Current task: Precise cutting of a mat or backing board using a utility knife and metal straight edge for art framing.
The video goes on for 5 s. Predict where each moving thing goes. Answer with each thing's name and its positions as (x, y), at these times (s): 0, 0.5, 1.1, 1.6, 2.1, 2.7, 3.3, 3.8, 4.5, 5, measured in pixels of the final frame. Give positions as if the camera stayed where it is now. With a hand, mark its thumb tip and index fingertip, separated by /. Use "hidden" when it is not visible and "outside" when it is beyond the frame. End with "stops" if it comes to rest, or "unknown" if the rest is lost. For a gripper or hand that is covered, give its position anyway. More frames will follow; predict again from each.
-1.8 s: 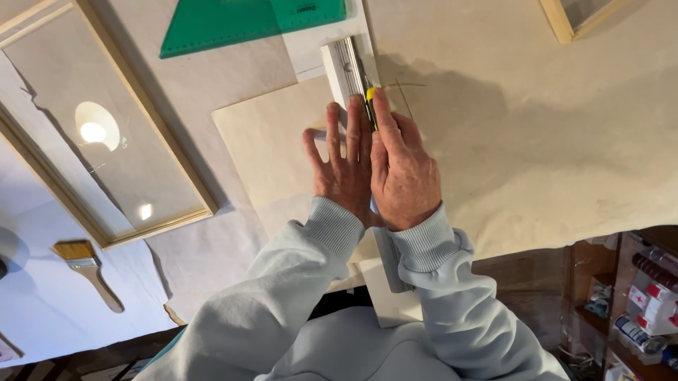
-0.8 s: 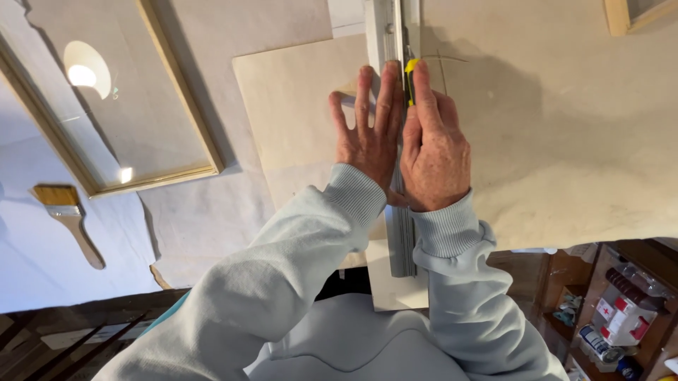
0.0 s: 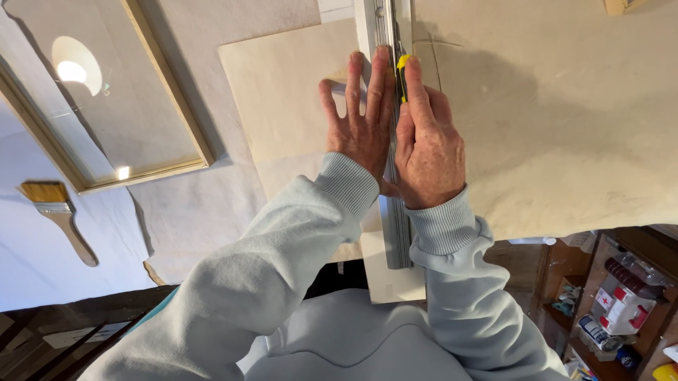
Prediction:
yellow and black utility knife: (403, 70) (404, 83) (407, 99) (409, 111) (409, 127) (410, 137) (427, 126) (407, 111) (412, 113) (412, 121)
left hand: (398, 176)/(394, 66) (391, 163)/(395, 63) (389, 141)/(393, 58) (394, 165)/(393, 52) (396, 168)/(390, 50) (400, 174)/(386, 52) (396, 177)/(386, 57) (396, 180)/(390, 60) (393, 173)/(388, 58) (391, 169)/(389, 56)
right hand: (405, 111)/(411, 64) (409, 123)/(414, 76) (409, 138)/(416, 96) (411, 151)/(417, 107) (413, 167)/(416, 127) (415, 176)/(418, 136) (424, 166)/(434, 124) (411, 155)/(410, 113) (414, 161)/(414, 118) (414, 169)/(414, 129)

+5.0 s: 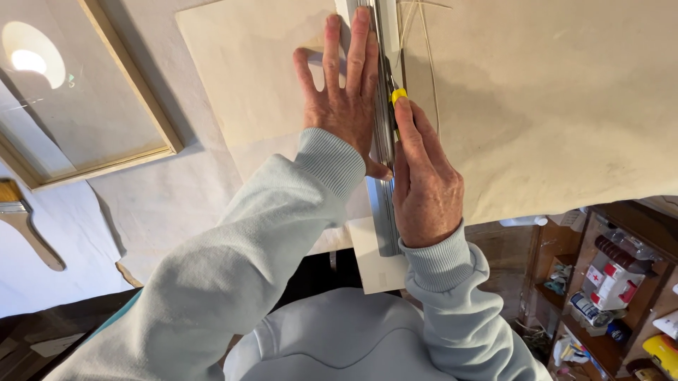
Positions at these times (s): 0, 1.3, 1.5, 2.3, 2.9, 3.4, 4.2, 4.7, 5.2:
yellow and black utility knife: (397, 98) (397, 122) (398, 127) (404, 152) (406, 159) (409, 172) (412, 188) (414, 205) (415, 216)
left hand: (379, 155)/(370, 29) (383, 161)/(365, 22) (384, 162)/(367, 22) (385, 160)/(367, 17) (386, 157)/(364, 15) (382, 155)/(363, 14) (381, 154)/(361, 17) stops
right hand: (402, 153)/(400, 107) (401, 169)/(400, 130) (402, 174)/(401, 136) (405, 197)/(407, 158) (411, 207)/(411, 168) (414, 218)/(414, 179) (414, 231)/(416, 195) (415, 244)/(417, 211) (416, 255)/(419, 223)

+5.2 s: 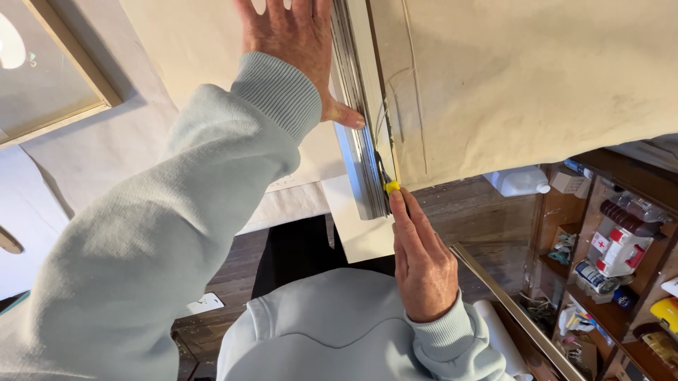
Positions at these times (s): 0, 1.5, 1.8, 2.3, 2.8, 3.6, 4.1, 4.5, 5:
yellow and black utility knife: (392, 188) (380, 76) (376, 88) (372, 91) (370, 92) (384, 95) (392, 60) (384, 43) (374, 42)
left hand: (351, 124)/outside (356, 132)/outside (360, 138)/outside (364, 149)/outside (361, 151)/outside (362, 152)/outside (357, 147)/outside stops
right hand: (395, 230)/(395, 194) (378, 112)/(386, 62) (374, 124)/(386, 78) (371, 127)/(382, 82) (368, 129)/(381, 85) (379, 131)/(397, 82) (367, 85)/(400, 41) (358, 71)/(392, 29) (358, 71)/(385, 23)

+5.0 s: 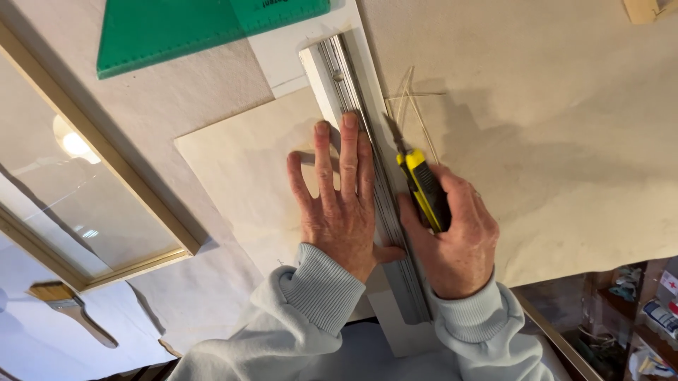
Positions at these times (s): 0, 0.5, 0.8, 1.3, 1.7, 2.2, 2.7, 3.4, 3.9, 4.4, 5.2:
yellow and black utility knife: (421, 180) (430, 162) (426, 160) (435, 152) (447, 134) (394, 153) (377, 150) (380, 159) (384, 164) stops
left hand: (403, 248)/(367, 133) (406, 249)/(365, 130) (405, 248)/(364, 130) (408, 250)/(366, 131) (406, 249)/(366, 133) (404, 236)/(363, 133) (400, 221)/(360, 131) (401, 232)/(357, 124) (401, 234)/(360, 125) (397, 232)/(359, 120) (408, 234)/(366, 132)
right hand: (406, 204)/(431, 167) (424, 184)/(446, 156) (407, 180)/(443, 152) (417, 167)/(448, 147) (428, 154)/(464, 130) (398, 198)/(407, 148) (388, 201)/(385, 157) (392, 207)/(386, 165) (396, 213)/(391, 171) (402, 221)/(394, 177) (395, 217)/(392, 174)

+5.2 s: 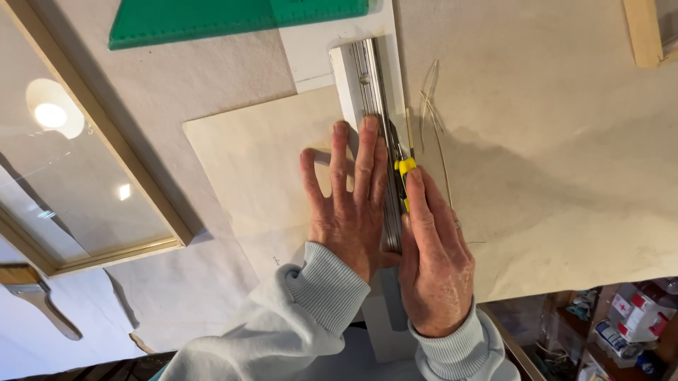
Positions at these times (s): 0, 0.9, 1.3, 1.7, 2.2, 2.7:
yellow and black utility knife: (405, 173) (407, 179) (409, 181) (411, 189) (411, 165) (405, 157)
right hand: (405, 224)/(411, 180) (411, 236)/(412, 184) (408, 241)/(413, 190) (410, 249)/(416, 199) (408, 218)/(419, 173) (405, 212)/(409, 163)

